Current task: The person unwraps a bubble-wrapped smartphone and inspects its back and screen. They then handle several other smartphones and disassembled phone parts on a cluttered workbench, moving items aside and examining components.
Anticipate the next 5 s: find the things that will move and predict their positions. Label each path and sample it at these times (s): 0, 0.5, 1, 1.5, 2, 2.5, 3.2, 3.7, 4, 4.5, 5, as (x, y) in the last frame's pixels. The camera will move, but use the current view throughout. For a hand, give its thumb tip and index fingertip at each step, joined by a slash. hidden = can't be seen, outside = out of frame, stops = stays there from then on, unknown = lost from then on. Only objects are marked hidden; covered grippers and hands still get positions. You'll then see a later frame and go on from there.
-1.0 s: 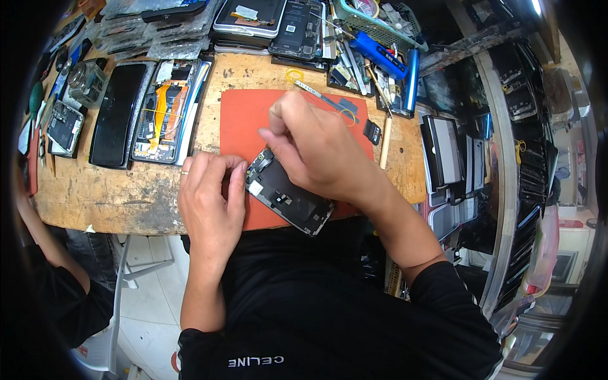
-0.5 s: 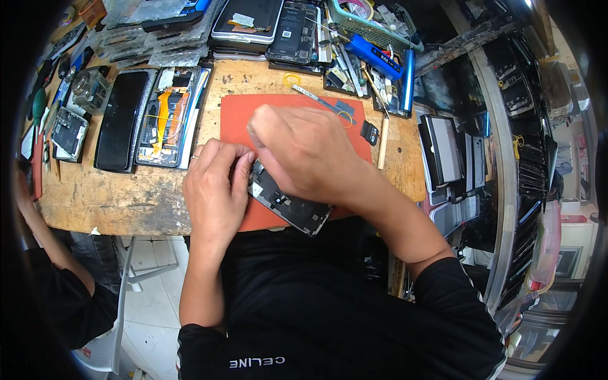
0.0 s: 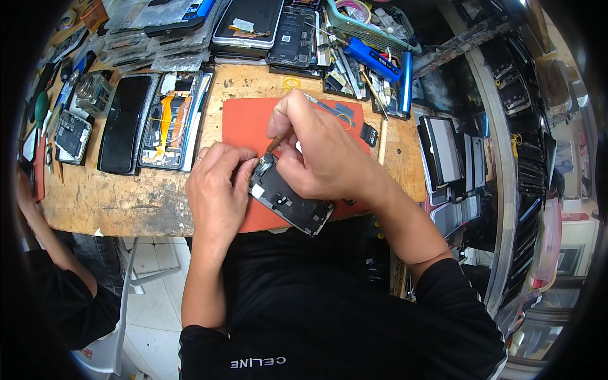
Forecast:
small brass screwdriver: (277, 142) (284, 148) (281, 151) (284, 149) (287, 146) (290, 144) (321, 101) (354, 88) (356, 88) (341, 143) (330, 158)
small black earpiece speaker flex cable: (263, 166) (263, 166) (263, 166) (263, 166) (263, 166) (263, 166) (263, 166) (259, 170) (259, 176) (262, 175) (294, 158)
left hand: (252, 161)/(247, 161) (248, 163)/(243, 162) (245, 161)/(243, 158) (243, 153)/(243, 141) (236, 153)/(235, 147) (252, 162)/(249, 157) (239, 149)/(240, 139) (253, 186)/(243, 176) (248, 189)/(242, 180) (245, 190)/(246, 181) (266, 177)/(268, 166)
right hand: (287, 147)/(281, 127) (290, 139)/(296, 125) (289, 144)/(292, 131) (286, 153)/(287, 143) (293, 152)/(286, 143) (302, 148)/(299, 132) (326, 88)/(346, 92) (360, 70)/(364, 67) (358, 74)/(366, 66) (329, 101)/(315, 89) (302, 167)/(301, 165)

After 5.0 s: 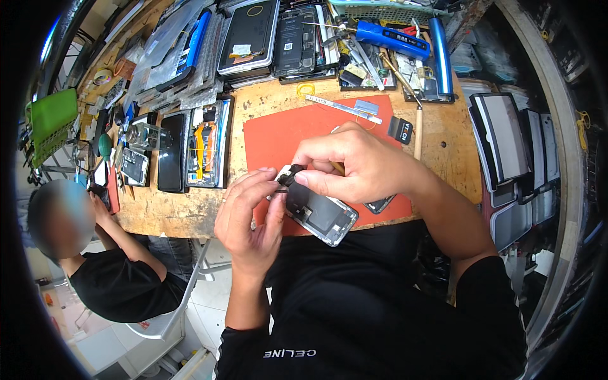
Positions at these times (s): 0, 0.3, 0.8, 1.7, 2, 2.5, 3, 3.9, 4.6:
gray-backed phone screen assembly: (318, 208) (318, 208) (318, 208) (318, 208) (318, 208) (304, 197) (221, 181) (202, 154) (201, 152)
small brass screwdriver: (338, 167) (341, 165) (342, 162) (367, 120) (358, 131) (364, 126) (372, 137) (386, 157) (399, 115)
small black earpiece speaker flex cable: (289, 176) (287, 172) (288, 170) (329, 129) (327, 144) (334, 142) (340, 141) (340, 139) (351, 78)
left hand: (280, 190)/(272, 184) (272, 192)/(263, 185) (271, 194)/(264, 187) (283, 168)/(283, 162) (320, 223)/(311, 208) (320, 242)/(322, 237) (245, 227)/(245, 230) (210, 191)/(210, 188) (333, 176)/(367, 140)
right hand: (305, 181)/(308, 178) (305, 176)/(312, 172) (305, 175)/(310, 169) (335, 128)/(341, 133) (336, 138)/(345, 146) (337, 134)/(350, 143) (347, 131)/(360, 142) (350, 132)/(360, 143) (359, 68)/(359, 85)

